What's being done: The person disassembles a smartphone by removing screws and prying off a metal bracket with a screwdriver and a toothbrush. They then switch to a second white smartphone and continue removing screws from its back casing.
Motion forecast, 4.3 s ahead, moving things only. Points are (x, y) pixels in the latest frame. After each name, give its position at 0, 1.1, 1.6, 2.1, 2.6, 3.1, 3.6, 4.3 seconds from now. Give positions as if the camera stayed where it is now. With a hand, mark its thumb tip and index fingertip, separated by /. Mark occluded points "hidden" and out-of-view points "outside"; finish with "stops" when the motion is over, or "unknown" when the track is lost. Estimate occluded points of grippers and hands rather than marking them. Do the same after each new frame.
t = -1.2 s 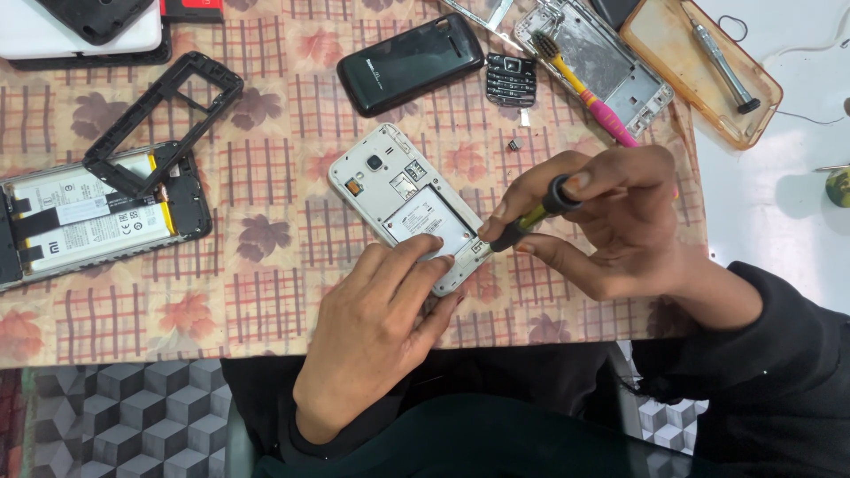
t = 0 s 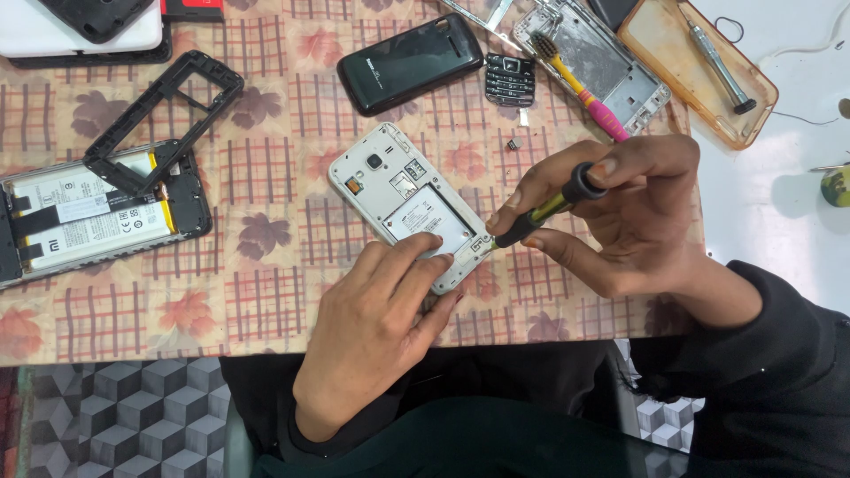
black and yellow-green screwdriver: (545, 210) (468, 244) (468, 239) (465, 233) (466, 245) (532, 143) (494, 200) (483, 205)
right hand: (542, 238)/(585, 181) (498, 266)/(474, 248) (499, 262)/(479, 244) (491, 268)/(477, 239) (490, 263)/(480, 243) (535, 192)/(528, 171) (494, 246)/(488, 219) (499, 238)/(484, 215)

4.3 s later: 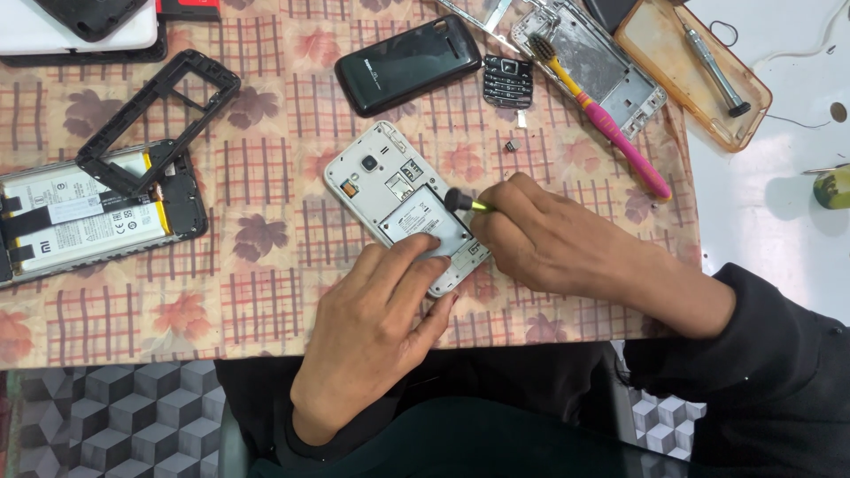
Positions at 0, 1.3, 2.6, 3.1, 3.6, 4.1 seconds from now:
black and yellow-green screwdriver: (481, 207) (563, 200) (531, 208) (547, 204) (571, 173) (503, 205)
right hand: (496, 241)/(482, 218) (526, 224)/(623, 180) (525, 233)/(576, 181) (542, 221)/(608, 169) (560, 185)/(598, 172) (499, 244)/(486, 227)

